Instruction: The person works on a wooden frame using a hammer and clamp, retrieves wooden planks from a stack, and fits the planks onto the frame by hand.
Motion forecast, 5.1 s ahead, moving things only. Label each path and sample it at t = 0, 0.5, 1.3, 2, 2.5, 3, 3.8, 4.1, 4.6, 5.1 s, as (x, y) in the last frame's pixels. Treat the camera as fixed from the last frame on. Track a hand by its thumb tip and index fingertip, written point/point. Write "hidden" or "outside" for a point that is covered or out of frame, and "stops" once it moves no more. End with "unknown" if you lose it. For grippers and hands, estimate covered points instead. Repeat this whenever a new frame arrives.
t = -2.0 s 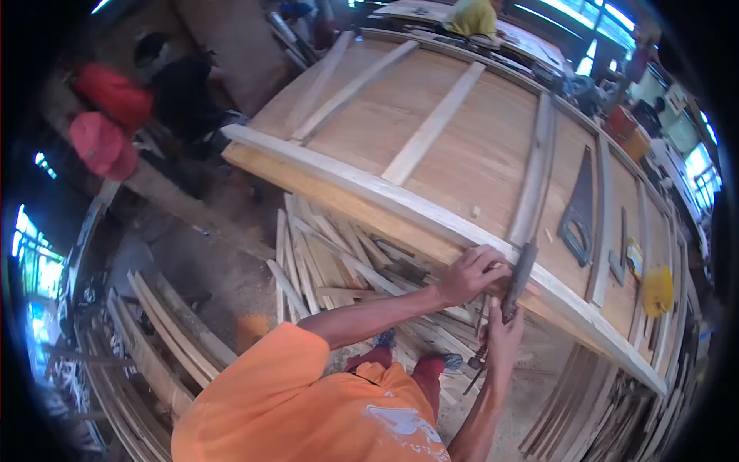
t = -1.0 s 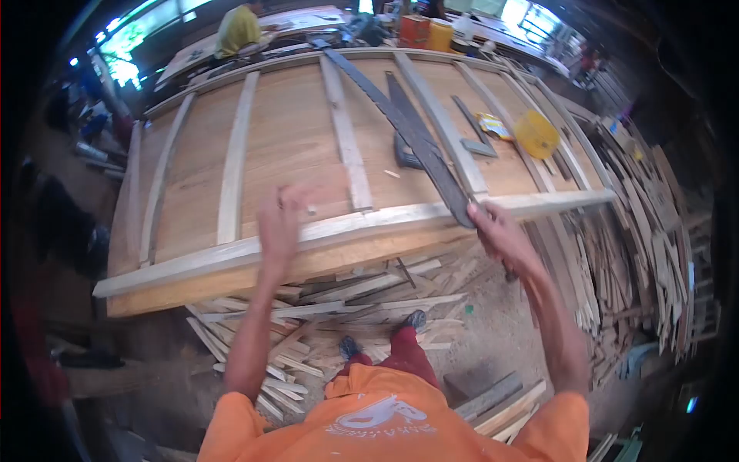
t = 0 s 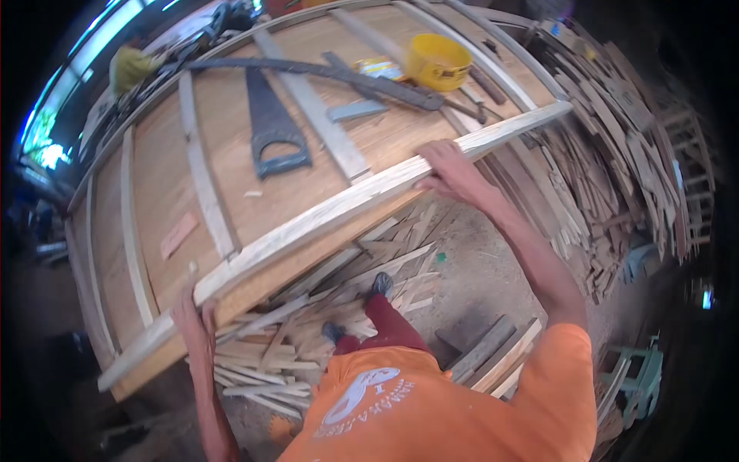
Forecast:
long pale wooden rail with mortises: (289, 234) (294, 237) (275, 254) (279, 266) (337, 205) (337, 205) (337, 205) (337, 205) (318, 206) (311, 225)
claw hammer: (485, 83) (485, 83) (485, 83) (485, 83) (479, 71) (492, 51) (560, 90) (552, 103) (477, 80) (489, 113)
left hand: (212, 307)/(192, 282) (214, 304)/(192, 290) (212, 312)/(188, 299) (127, 326)/(125, 312) (232, 199)/(236, 191) (451, 89)/(460, 65) (477, 114)/(483, 107) (476, 109)/(481, 100) (393, 198)/(389, 158) (385, 211)/(380, 178)
right hand: (417, 181)/(420, 152) (415, 184)/(415, 152) (392, 168)/(391, 139) (293, 191)/(291, 176) (497, 69)/(498, 68) (492, 53)/(499, 60) (580, 115)/(584, 109) (578, 127)/(581, 116) (526, 102)/(498, 72) (531, 111)/(501, 93)

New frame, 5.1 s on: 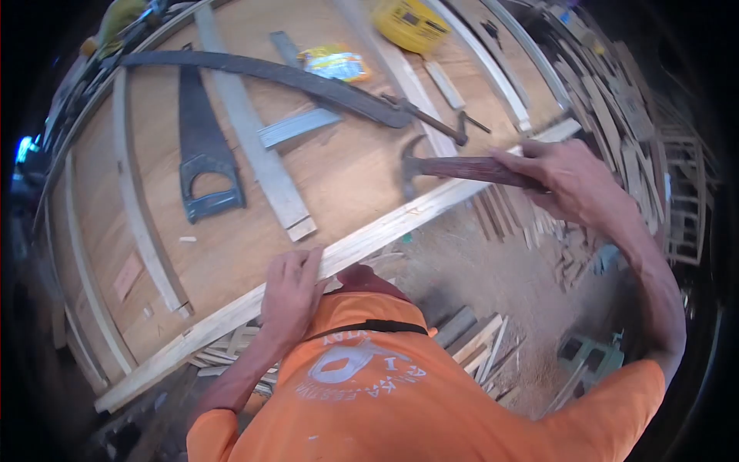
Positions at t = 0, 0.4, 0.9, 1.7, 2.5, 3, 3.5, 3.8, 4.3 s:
long pale wooden rail with mortises: (242, 310) (231, 317) (209, 339) (207, 331) (200, 363) (195, 359) (190, 354) (304, 199) (304, 199)
claw hammer: (473, 169) (285, 126) (162, 173) (167, 174) (167, 174) (167, 174) (167, 174) (167, 174) hidden
left hand: (324, 279)/(318, 244) (316, 282)/(300, 249) (235, 361)/(207, 362) (132, 362)/(133, 369) (136, 377)/(131, 404) unknown
right hand: (533, 182)/(498, 148) (372, 184)/(334, 117) (168, 199)/(164, 163) (407, 168)/(410, 167) (362, 209)/(364, 185) unknown

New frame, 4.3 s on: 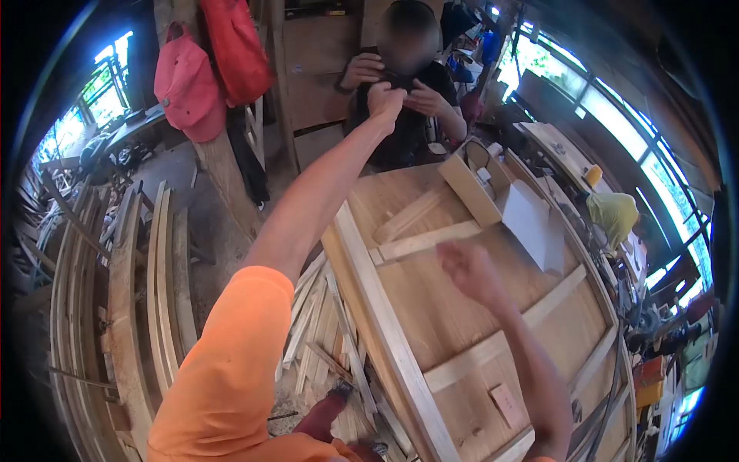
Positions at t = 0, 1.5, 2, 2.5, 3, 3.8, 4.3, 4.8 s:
small black device: (393, 83) (193, 284) (108, 388) (73, 270) (84, 224) (72, 201) stops
left hand: (400, 89)/(385, 82) (164, 311)/(188, 276) (89, 417)/(90, 387) (56, 287)/(62, 274) (65, 242)/(73, 230) (47, 231)/(56, 216) (47, 215)/(55, 214) (45, 217)/(55, 212)
right hand: (450, 258)/(446, 240) (191, 320)/(204, 292) (104, 424)/(107, 377) (61, 283)/(72, 258) (73, 233)/(81, 215) (73, 195)/(75, 193) (67, 173)/(71, 179) (65, 174)/(67, 182)

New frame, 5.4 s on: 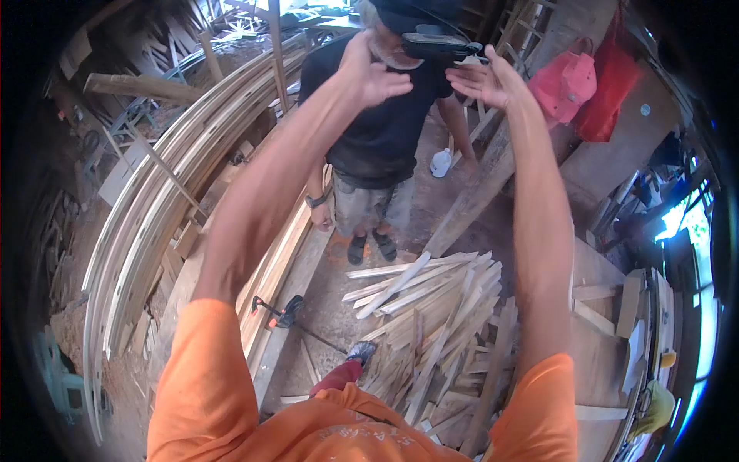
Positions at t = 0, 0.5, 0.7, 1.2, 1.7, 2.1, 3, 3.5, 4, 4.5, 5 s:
left hand: (377, 33)/(389, 62) (491, 271)/(493, 283) (528, 353)/(527, 363) outside outside outside outside outside outside outside outside
right hand: (486, 43)/(457, 64) (473, 362)/(463, 354) (422, 434)/(425, 428) outside outside outside outside outside (570, 407)/(584, 430) (573, 408)/(586, 429) (569, 420)/(582, 435)

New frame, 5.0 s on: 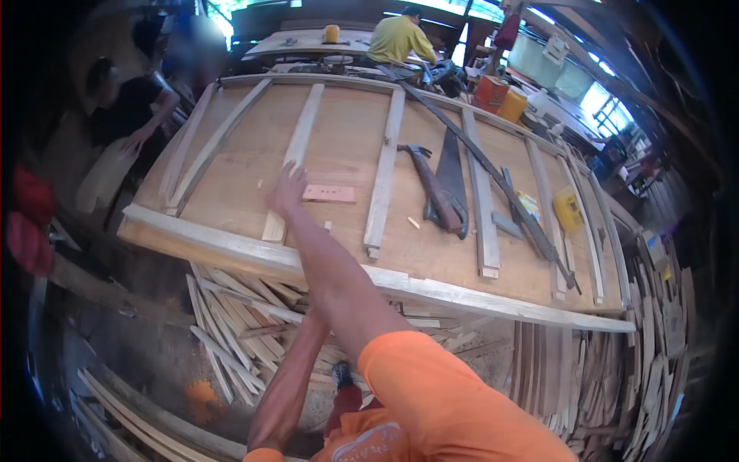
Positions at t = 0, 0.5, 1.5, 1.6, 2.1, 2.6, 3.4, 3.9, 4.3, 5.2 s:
long pale wooden rail with mortises: (416, 288) (407, 288) (437, 287) (429, 285) (410, 282) (393, 279) (407, 283) (487, 330) stops
claw hammer: (432, 185) (432, 185) (432, 185) (432, 185) (442, 156) (274, 205) (369, 176) stops
pale wooden cross slat: (297, 150) (290, 159) (283, 161) stops
left hand: (361, 282)/(345, 252) (380, 292)/(360, 269) (334, 246)/(298, 256) (335, 248)/(294, 262) (316, 243)/(267, 269) (313, 253)/(263, 272) (302, 265)/(266, 273) unknown
right hand: (270, 187)/(296, 157) (295, 181)/(305, 157) (546, 224)/(538, 207) (511, 208)/(503, 191) (437, 168)/(435, 161) (279, 212)/(267, 200) (363, 181)/(367, 169) unknown

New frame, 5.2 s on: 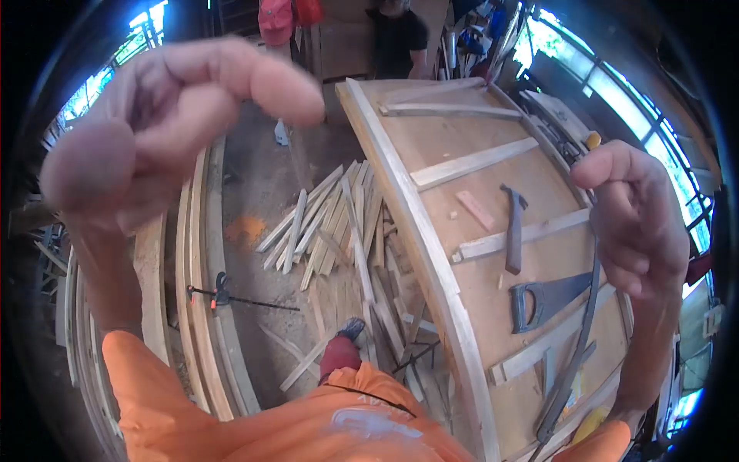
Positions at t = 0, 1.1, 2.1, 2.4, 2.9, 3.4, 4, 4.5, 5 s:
long pale wooden rail with mortises: (458, 318) (446, 288) (450, 265) (450, 265) (450, 265) (459, 284) (401, 325) (408, 379) (422, 392)
claw hammer: (514, 229) (514, 229) (508, 220) (503, 231) (508, 223) (505, 205) stops
pale wooden cross slat: (476, 162) (476, 147) (473, 153) (474, 151) (475, 140) (542, 171) stops
left hand: (96, 145)/(278, 108) (408, 155)/(380, 136) (462, 176)/(467, 157) (465, 176)/(470, 157) (468, 173)/(468, 151) (424, 150)/(409, 131) (387, 171)/(385, 168) (366, 161)/(372, 156) (496, 244)/(503, 245)
right hand: (653, 185)/(569, 161) (440, 174)/(443, 152) (485, 215)/(488, 209) (486, 210)/(491, 208) (494, 192)/(500, 195) (535, 264)/(536, 261) (489, 461)/outside outside outside

